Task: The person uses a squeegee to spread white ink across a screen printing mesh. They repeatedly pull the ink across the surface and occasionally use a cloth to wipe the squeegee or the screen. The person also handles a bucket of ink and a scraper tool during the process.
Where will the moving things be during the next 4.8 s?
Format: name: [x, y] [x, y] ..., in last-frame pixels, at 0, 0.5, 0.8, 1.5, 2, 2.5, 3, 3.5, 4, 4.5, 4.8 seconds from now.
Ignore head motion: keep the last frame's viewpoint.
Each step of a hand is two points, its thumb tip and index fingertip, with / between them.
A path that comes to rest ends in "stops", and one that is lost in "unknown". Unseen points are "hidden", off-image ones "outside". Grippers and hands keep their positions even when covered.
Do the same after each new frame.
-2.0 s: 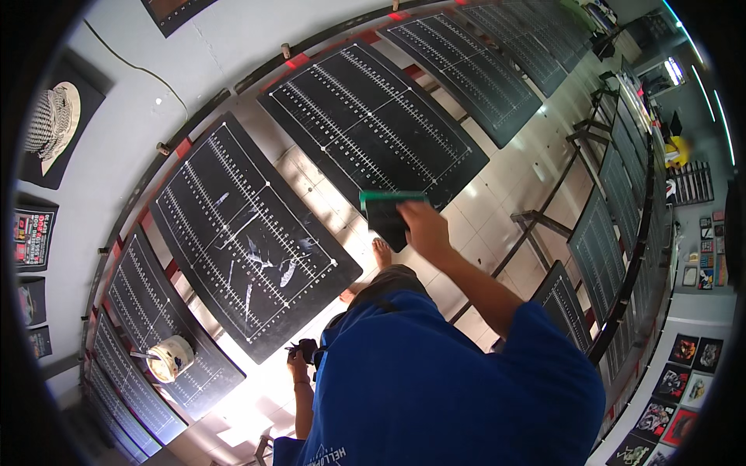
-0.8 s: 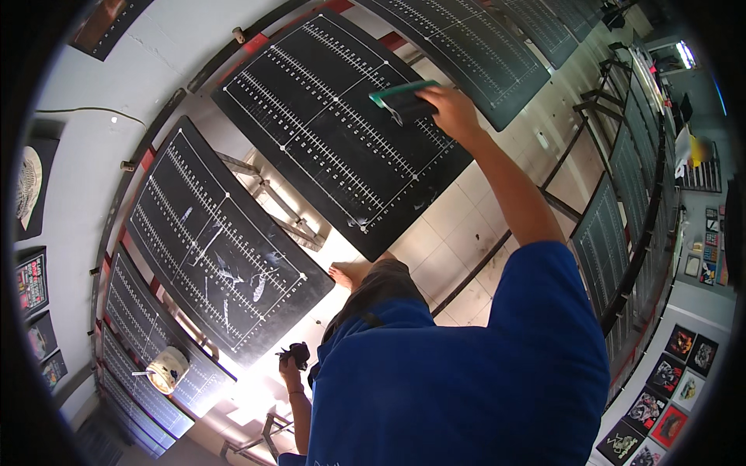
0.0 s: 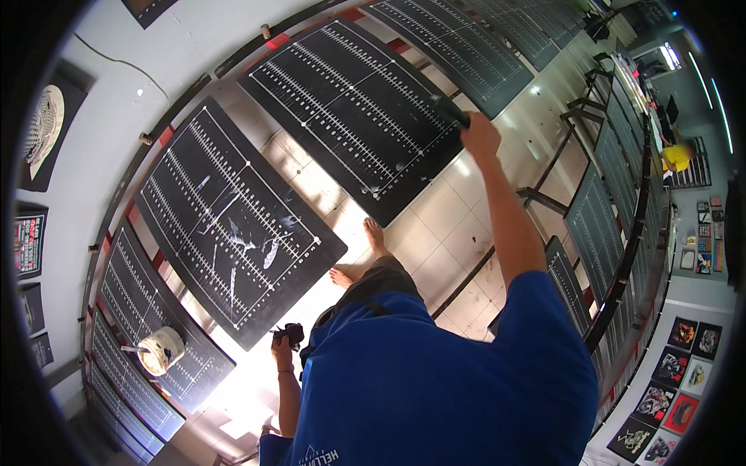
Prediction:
black squeegee with green blade: [450, 112] [358, 218] [391, 202] [224, 202] [221, 178] [201, 155] [336, 130] [437, 208] [472, 164] [491, 95] [522, 99]
dark crumpled cloth: [290, 336] [302, 345] [301, 339] [328, 364] [323, 379] [307, 383] [265, 356] [270, 224] [295, 156] [412, 237] [421, 189]
left hand: [285, 334]/[286, 331] [298, 343]/[298, 341] [296, 337]/[296, 334] [325, 369]/[329, 369] [322, 386]/[323, 383] [308, 390]/[310, 388] [261, 363]/[256, 356] [267, 231]/[260, 216] [306, 162]/[291, 155] [416, 245]/[405, 240] [433, 193]/[425, 185]
right hand: [467, 126]/[464, 117] [374, 237]/[378, 222] [412, 218]/[409, 214] [242, 201]/[227, 195] [242, 180]/[227, 172] [214, 146]/[207, 143] [364, 129]/[350, 117] [463, 218]/[452, 202] [491, 174]/[485, 158] [508, 113]/[503, 102] [533, 117]/[528, 109]

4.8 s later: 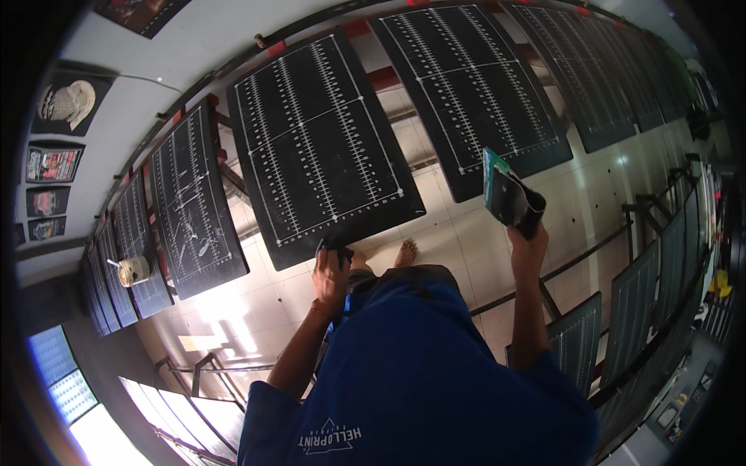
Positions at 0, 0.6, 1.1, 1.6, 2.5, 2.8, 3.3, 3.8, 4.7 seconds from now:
black squeegee with green blade: [512, 195] [369, 158] [391, 212] [492, 255] [512, 250] [515, 245] [515, 241] [509, 237] [202, 269]
dark crumpled cloth: [336, 250] [379, 257] [314, 307] [389, 165] [362, 47] [328, 43] [242, 92] [268, 196] [261, 346]
left hand: [348, 260]/[343, 248] [387, 270]/[386, 261] [313, 309]/[308, 305] [389, 193]/[392, 175] [356, 36]/[354, 35] [311, 37]/[310, 39] [227, 99]/[226, 103] [255, 208]/[258, 209] [254, 348]/[257, 345]
right hand: [511, 225]/[515, 211] [397, 170]/[388, 148] [419, 225]/[399, 208] [499, 283]/[503, 264] [512, 275]/[519, 267] [519, 267]/[526, 260] [520, 261]/[526, 251] [511, 261]/[517, 250] [217, 275]/[202, 267]

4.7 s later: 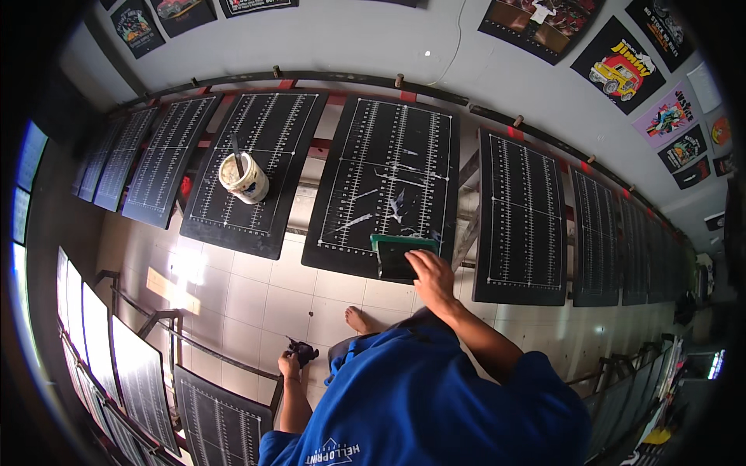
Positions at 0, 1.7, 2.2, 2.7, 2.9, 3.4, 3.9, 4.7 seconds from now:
black squeegee with green blade: [401, 256] [387, 129] [424, 234] [371, 169] [363, 204] [364, 146] [387, 205] [382, 233]
dark crumpled cloth: [302, 352] [249, 325] [230, 289] [239, 285] [233, 296] [240, 307] [254, 314] [257, 319]
left hand: [295, 350]/[294, 348] [245, 322]/[245, 326] [222, 286]/[223, 293] [227, 279]/[230, 289] [222, 292]/[225, 303] [231, 304]/[233, 313] [245, 316]/[245, 323] [249, 319]/[250, 324]
right hand: [417, 273]/[409, 256] [394, 149]/[393, 139] [421, 261]/[427, 238] [378, 194]/[378, 173] [376, 229]/[371, 203] [378, 164]/[371, 145] [401, 227]/[396, 199] [400, 256]/[391, 227]

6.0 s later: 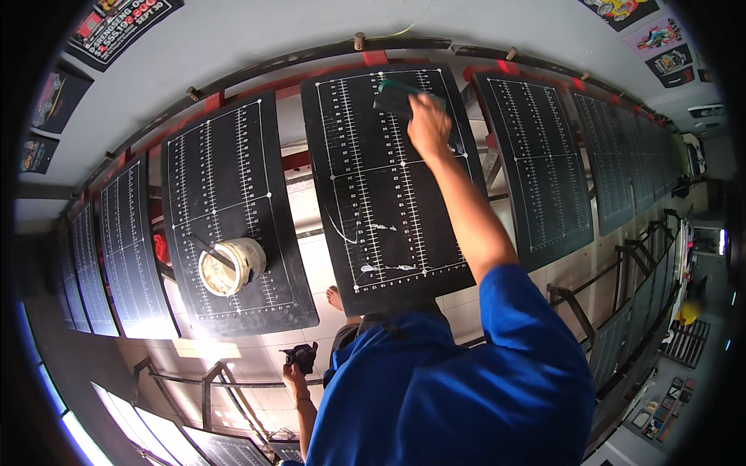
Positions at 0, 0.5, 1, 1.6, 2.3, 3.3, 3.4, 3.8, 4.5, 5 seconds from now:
black squeegee with green blade: [402, 99] [386, 189] [423, 105] [434, 240] [457, 191] [429, 267] [436, 260] [384, 275] [451, 281] [389, 252]
dark crumpled cloth: [301, 356] [316, 357] [311, 358] [295, 334] [301, 340] [268, 358] [270, 352] [274, 338] [290, 355] [341, 367]
left hand: [293, 362]/[296, 364] [307, 361]/[310, 364] [302, 361]/[304, 363] [287, 335]/[289, 334] [293, 342]/[295, 342] [265, 354]/[266, 354] [264, 351]/[265, 351] [266, 337]/[268, 336] [282, 358]/[284, 357] [334, 374]/[338, 374]
right hand: [419, 116]/[415, 100] [410, 206]/[393, 182] [448, 118]/[436, 100] [456, 261]/[448, 237] [478, 212]/[471, 187] [430, 291]/[444, 274] [438, 282]/[452, 267] [395, 296]/[402, 286] [479, 287]/[460, 276] [417, 251]/[400, 241]

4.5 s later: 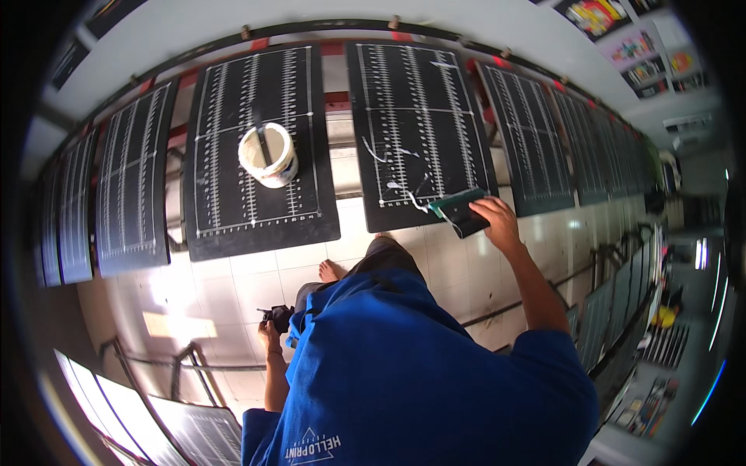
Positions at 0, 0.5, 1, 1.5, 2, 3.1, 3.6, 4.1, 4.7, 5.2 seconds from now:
black squeegee with green blade: [462, 212] [411, 176] [388, 152] [386, 144] [451, 180] [459, 191] [445, 204] [436, 207] [416, 206] [441, 216]
dark crumpled cloth: [279, 317] [334, 329] [371, 347] [361, 357] [367, 365] [370, 368] stops
left hand: [270, 319]/[271, 319] [327, 336]/[330, 338] [367, 355]/[367, 355] [364, 364]/[357, 367] [372, 370]/[363, 372] [376, 374]/[366, 377] stops
right hand: [486, 219]/[470, 205] [435, 177]/[422, 167] [409, 159]/[400, 150] [409, 151]/[401, 147] [472, 177]/[450, 172] [480, 187]/[460, 183] [466, 193]/[447, 191] [461, 197]/[441, 196] [445, 200]/[422, 198] [464, 211]/[442, 208]

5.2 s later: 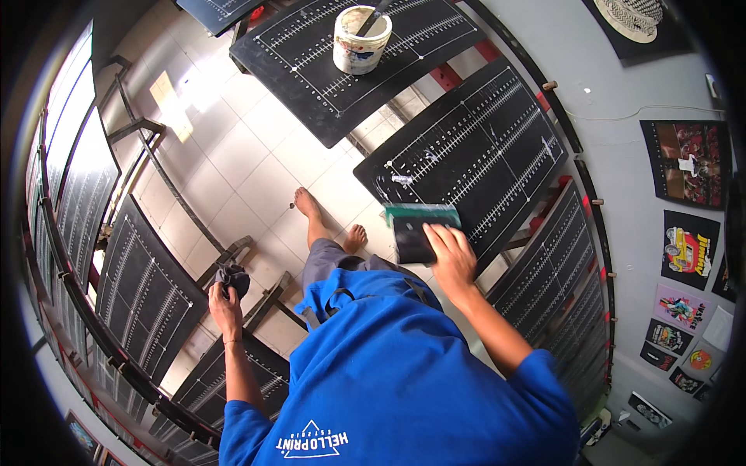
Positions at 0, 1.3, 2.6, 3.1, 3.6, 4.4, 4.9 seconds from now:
black squeegee with green blade: [420, 232] [403, 170] [452, 138] [433, 209] [475, 204] [474, 257] [524, 180]
dark crumpled cloth: [232, 280] [232, 279] [249, 206] [240, 144] [235, 143] [241, 166] [242, 184]
left hand: [229, 287]/[223, 284] [228, 287]/[223, 284] [237, 205]/[235, 204] [236, 137]/[238, 136] [234, 138]/[233, 136] [239, 160]/[235, 161] [238, 178]/[235, 179]
right hand: [441, 251]/[428, 226] [415, 185]/[413, 167] [447, 161]/[456, 165] [435, 224]/[442, 235] [472, 221]/[481, 228] [476, 272]/[483, 270] [533, 186]/[543, 172]

